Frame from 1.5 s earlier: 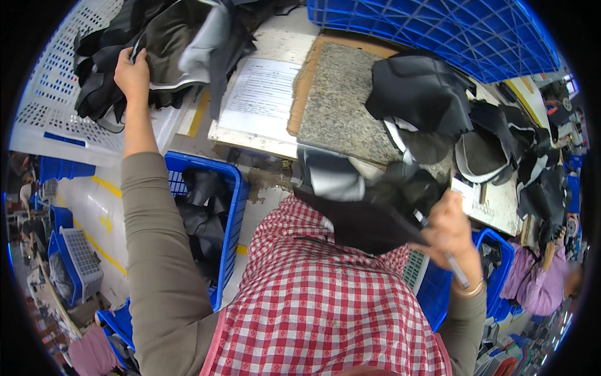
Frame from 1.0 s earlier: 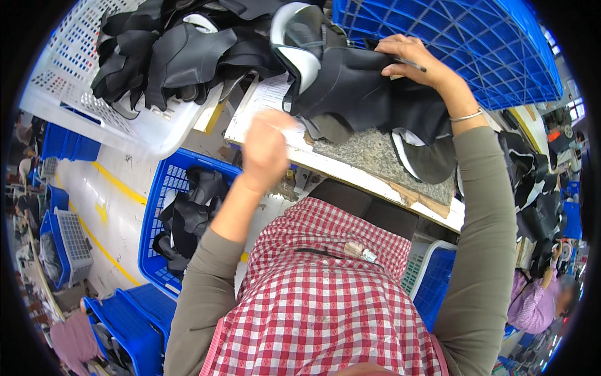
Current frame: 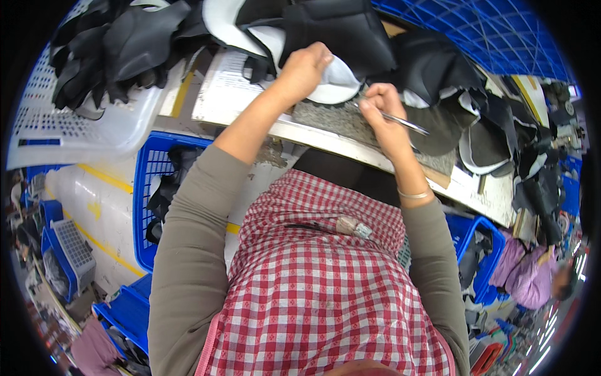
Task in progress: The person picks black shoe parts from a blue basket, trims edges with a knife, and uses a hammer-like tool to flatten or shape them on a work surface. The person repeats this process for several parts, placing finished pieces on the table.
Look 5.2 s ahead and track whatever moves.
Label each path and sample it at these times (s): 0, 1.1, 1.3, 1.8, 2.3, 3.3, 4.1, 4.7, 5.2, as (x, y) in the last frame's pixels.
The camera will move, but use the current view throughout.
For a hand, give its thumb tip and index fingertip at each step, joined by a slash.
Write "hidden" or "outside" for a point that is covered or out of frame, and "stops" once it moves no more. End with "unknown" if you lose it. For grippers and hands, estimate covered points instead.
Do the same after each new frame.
silver pen: (394, 118) (487, 130) (455, 100) (448, 122) (460, 150) (386, 89) (398, 124) (469, 161) (414, 71)
black shoe upper with olive and white lining: (333, 47) (404, 61) (403, 57) (439, 86) (439, 86) (439, 86) (439, 86) hidden hidden
black shoe upper with olive and white lining: (239, 26) (239, 26) (239, 26) (271, 22) (272, 4) (319, 74) (338, 82) (369, 57) (359, 77)
left hand: (332, 57)/(326, 58) (426, 79)/(430, 79) (411, 113)/(424, 102) outside (231, 18)/(237, 8) (323, 80)/(313, 51) (349, 97)/(349, 57) (381, 41)/(384, 31) (223, 78)/(231, 61)
right hand: (360, 100)/(365, 95) (493, 120)/(482, 126) (465, 96)/(451, 99) (447, 110)/(437, 111) (465, 141)/(444, 127) (357, 78)/(380, 65) (373, 113)/(383, 121) (451, 145)/(452, 141) (411, 58)/(392, 51)

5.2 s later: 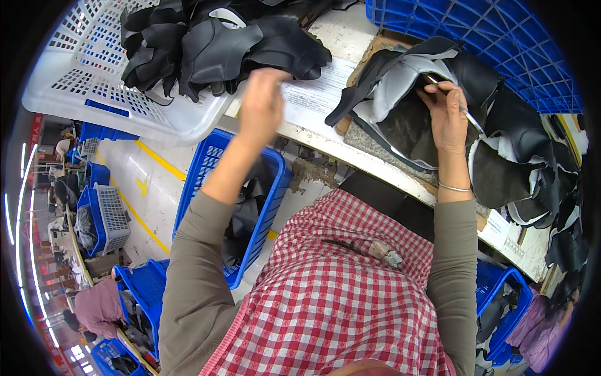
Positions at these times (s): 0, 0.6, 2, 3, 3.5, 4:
silver pen: (457, 105) (433, 91) (440, 150) (448, 150) (441, 154) (443, 154)
black shoe upper with olive and white lining: (408, 108) (438, 83) (434, 85) stops
black shoe upper with olive and white lining: (286, 49) (297, 27) (352, 102) (333, 71) (312, 47) (312, 47)
black shoe upper with olive and white lining: (218, 52) (218, 52) (218, 52) (218, 52) (229, 52) (237, 76)
left hand: (285, 93)/(294, 79) (232, 17)/(240, 4) (386, 128)/(383, 118) (364, 78)/(364, 68) (197, 49)/(195, 39) (228, 30)/(217, 38)
right hand: (455, 92)/(438, 85) (411, 71)/(393, 71) (420, 135)/(423, 137) (421, 133)/(425, 140) (417, 139)/(422, 145) (421, 139)/(425, 147)

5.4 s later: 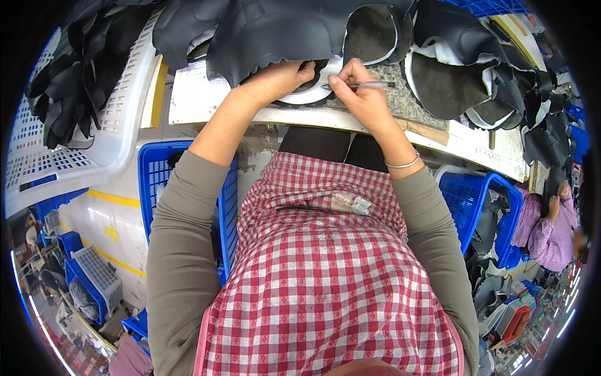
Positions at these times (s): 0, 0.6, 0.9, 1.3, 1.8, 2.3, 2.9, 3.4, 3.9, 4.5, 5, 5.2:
silver pen: (361, 85) (395, 87) (392, 91) (393, 96) (392, 100) (387, 83) (403, 85) (396, 115) (391, 104) (453, 142) hidden hidden
black shoe upper with olive and white lining: (277, 42) (245, 46) (93, 44) (215, 13) stops
black shoe upper with olive and white lining: hidden hidden hidden outside outside hidden (340, 35) (344, 44) (342, 46) (389, 60) (406, 85) (396, 64)
left hand: (314, 66)/(305, 61) (184, 33)/(190, 27) unknown
right hand: (329, 81)/(342, 85) (363, 76)/(371, 85) (370, 80)/(380, 88) (370, 88)/(379, 94) (366, 95)/(377, 99) (370, 72)/(355, 64) (387, 65)/(395, 51) (369, 98)/(375, 97) (358, 93)/(362, 100) (453, 145)/(451, 152) (450, 137)/(448, 128) (405, 139)/(405, 117)

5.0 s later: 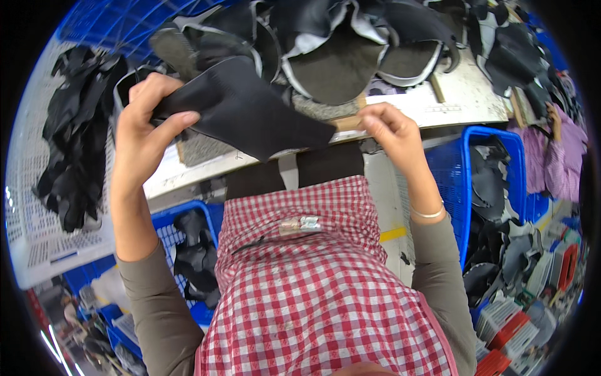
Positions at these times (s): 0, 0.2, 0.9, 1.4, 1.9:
black shoe upper with olive and white lining: (244, 108) (234, 94) (234, 128) (238, 136) (209, 137)
left hand: (197, 116)/(193, 93) (184, 146)/(190, 127) (242, 180)/(239, 163) (219, 163)/(214, 155) (193, 174)/(196, 167)
right hand: (363, 117)/(360, 109) (286, 150)/(284, 129) (275, 142)/(276, 136) (335, 144)/(314, 151) (266, 127)/(236, 96)

